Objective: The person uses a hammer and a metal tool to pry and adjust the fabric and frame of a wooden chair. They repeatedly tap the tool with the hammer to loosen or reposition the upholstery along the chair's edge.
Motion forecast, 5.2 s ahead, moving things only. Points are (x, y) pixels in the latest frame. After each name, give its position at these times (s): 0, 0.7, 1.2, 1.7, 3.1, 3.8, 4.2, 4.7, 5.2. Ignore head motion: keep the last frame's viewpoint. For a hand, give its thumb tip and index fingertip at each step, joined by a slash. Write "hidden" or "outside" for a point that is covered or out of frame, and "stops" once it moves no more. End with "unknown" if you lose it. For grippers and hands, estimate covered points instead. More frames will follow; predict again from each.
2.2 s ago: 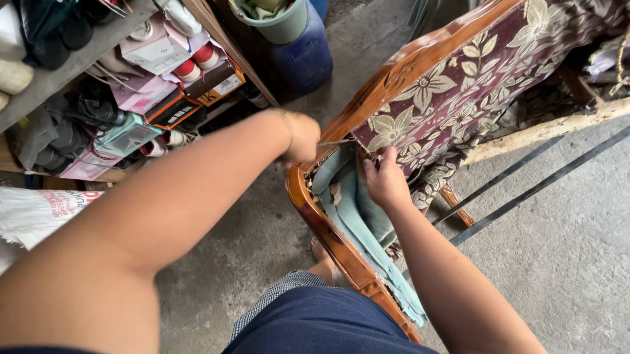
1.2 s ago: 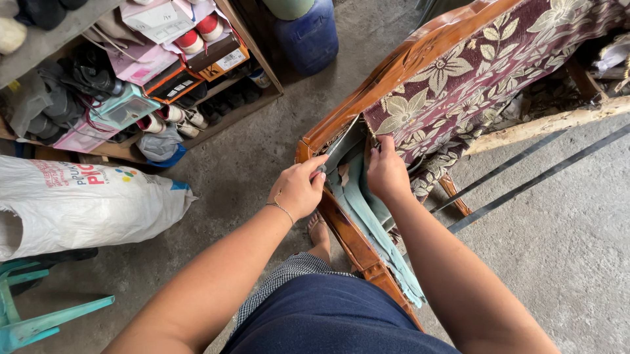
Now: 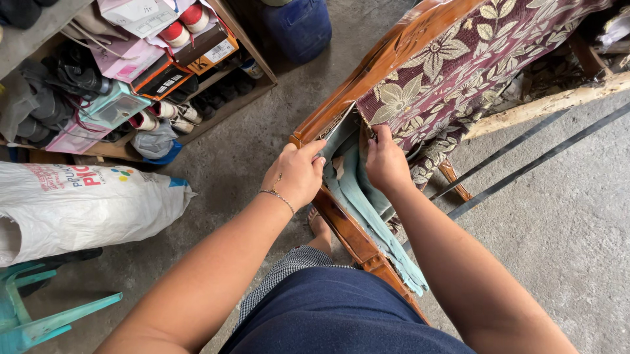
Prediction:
metal screwdriver: (329, 136) (332, 132) (325, 117) (339, 108) (359, 114) (348, 108) (342, 104) (342, 106) (362, 88)
maroon floral upholstery fabric: (463, 64) (459, 74) (457, 69) (472, 61) (478, 60) (474, 64) (478, 59) (474, 64) (486, 58)
left hand: (320, 161)/(322, 144) (324, 160)/(327, 145) (317, 133)/(322, 121) (330, 115)/(337, 115) (339, 133)/(338, 146) (337, 122)/(333, 136) (326, 123)/(339, 105) (319, 120)/(337, 106) (323, 94)/(339, 85)
right hand: (371, 142)/(376, 131) (355, 146)/(361, 136) (375, 142)/(376, 131) (375, 143)/(378, 133) (386, 145)/(387, 133) (386, 146)/(388, 135) (387, 146)/(389, 135) (387, 146)/(388, 137) (401, 149)/(403, 138)

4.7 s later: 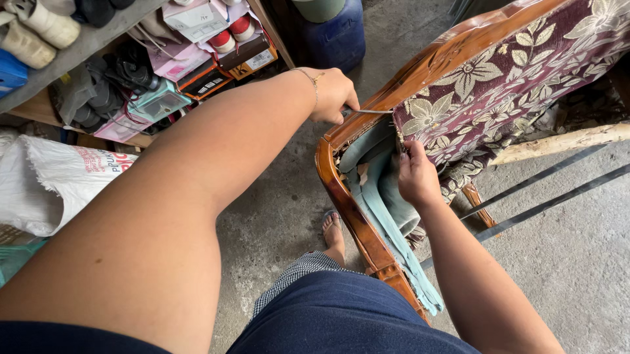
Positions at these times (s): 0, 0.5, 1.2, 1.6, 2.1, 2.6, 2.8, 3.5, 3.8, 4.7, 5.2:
metal screwdriver: (362, 111) (383, 95) (361, 127) (361, 137) (366, 140) (378, 127) (377, 129) (385, 127) stops
maroon floral upholstery fabric: (498, 82) (510, 76) (508, 72) (511, 74) (509, 76) (515, 74) (512, 73) (516, 71) (518, 75) (516, 78) (513, 79)
left hand: (339, 122)/(358, 111) (345, 98)/(362, 91) (341, 152)/(350, 132) (346, 167)/(356, 148) (350, 175)/(359, 149) (362, 158)/(369, 137) (363, 159)/(368, 138) (369, 164)/(373, 143) (372, 163)/(373, 143) (371, 166)/(371, 148) (376, 168)/(373, 144)
right hand: (404, 155)/(405, 147) (417, 159)/(420, 149) (424, 143)/(425, 141) (412, 151)/(414, 149) (413, 152)/(414, 150) (437, 138)/(435, 136) (430, 138)/(429, 136) (424, 142)/(424, 142) stops

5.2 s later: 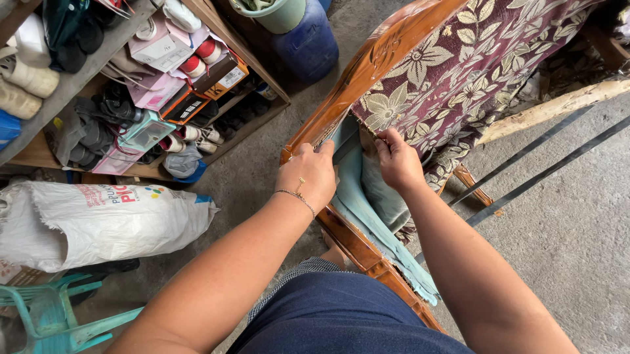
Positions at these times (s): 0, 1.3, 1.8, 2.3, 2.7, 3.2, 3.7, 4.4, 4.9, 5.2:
metal screwdriver: (329, 136) (324, 111) (328, 106) (332, 102) (327, 136) (321, 123) (330, 108) (324, 114) stops
maroon floral upholstery fabric: (451, 67) (449, 66) (456, 64) (455, 59) (463, 64) stops
left hand: (325, 173)/(321, 151) (300, 124)/(318, 116) (326, 143)/(322, 136) (307, 117)/(324, 103) (306, 167)/(317, 145) (302, 147)/(310, 136) (306, 95)/(306, 95) (303, 137)/(304, 141) (322, 148)/(316, 136) (329, 155)/(325, 150)
right hand: (377, 142)/(379, 140) (371, 143)/(374, 141) (364, 144)/(366, 143) (374, 143)/(375, 143) (378, 145)/(379, 145) (376, 149)/(379, 147) stops

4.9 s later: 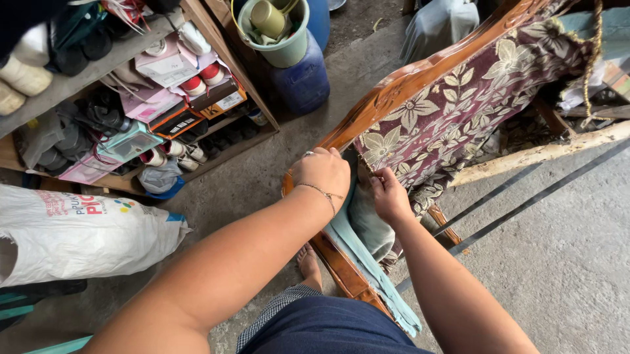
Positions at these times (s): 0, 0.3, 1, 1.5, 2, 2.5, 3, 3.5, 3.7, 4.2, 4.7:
metal screwdriver: (338, 138) (338, 137) (337, 135) (333, 136) (328, 138) (323, 150) (325, 150) (340, 143) (334, 141) (334, 137) (327, 142)
left hand: (330, 171)/(324, 159) (336, 177)/(331, 173) (315, 135)/(316, 132) (328, 158)/(325, 160) (311, 141)/(306, 136) (305, 160)/(315, 149) (308, 165)/(316, 167) (319, 161)/(322, 158) (322, 149)/(314, 141) (316, 136)/(323, 125) (308, 161)/(310, 150)

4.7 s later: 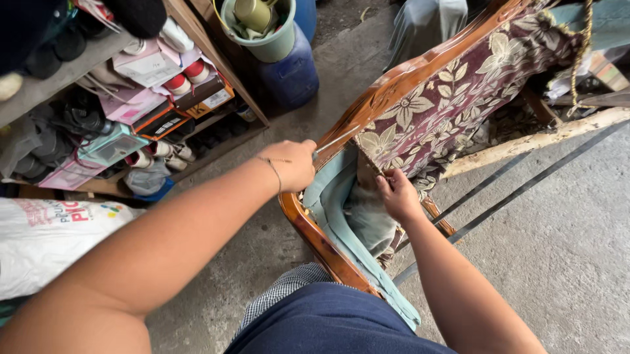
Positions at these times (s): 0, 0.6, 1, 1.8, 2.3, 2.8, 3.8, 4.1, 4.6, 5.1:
metal screwdriver: (327, 147) (336, 160) (340, 159) (332, 156) (325, 168) (323, 170) (333, 171) (336, 172) (311, 155) (307, 162)
maroon floral upholstery fabric: (449, 106) (450, 107) (451, 110) (451, 109) (444, 101) (434, 100) stops
left hand: (308, 167)/(309, 155) (328, 185)/(331, 168) (324, 188)/(330, 168) (319, 172)/(330, 159) (320, 192)/(321, 174) (317, 195)/(319, 177) (333, 197)/(330, 180) (340, 197)/(336, 183) (303, 168)/(289, 161) (295, 176)/(282, 167)
right hand: (379, 178)/(383, 175) (378, 178)/(380, 176) (378, 179)/(381, 176) (374, 180)/(375, 180) (375, 178)/(376, 177) (372, 175)/(371, 175) (372, 179)/(371, 177) (360, 181)/(362, 180) (370, 184)/(369, 183) (371, 182)/(370, 182)

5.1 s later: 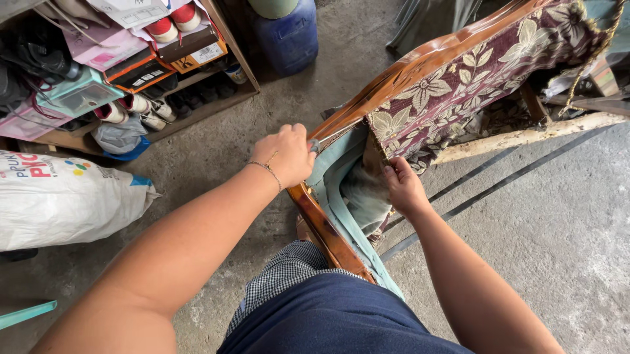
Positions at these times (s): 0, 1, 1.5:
metal screwdriver: (328, 138) (361, 144) (363, 140)
left hand: (312, 152)/(298, 140) (356, 190)/(357, 152) (352, 190)/(351, 149)

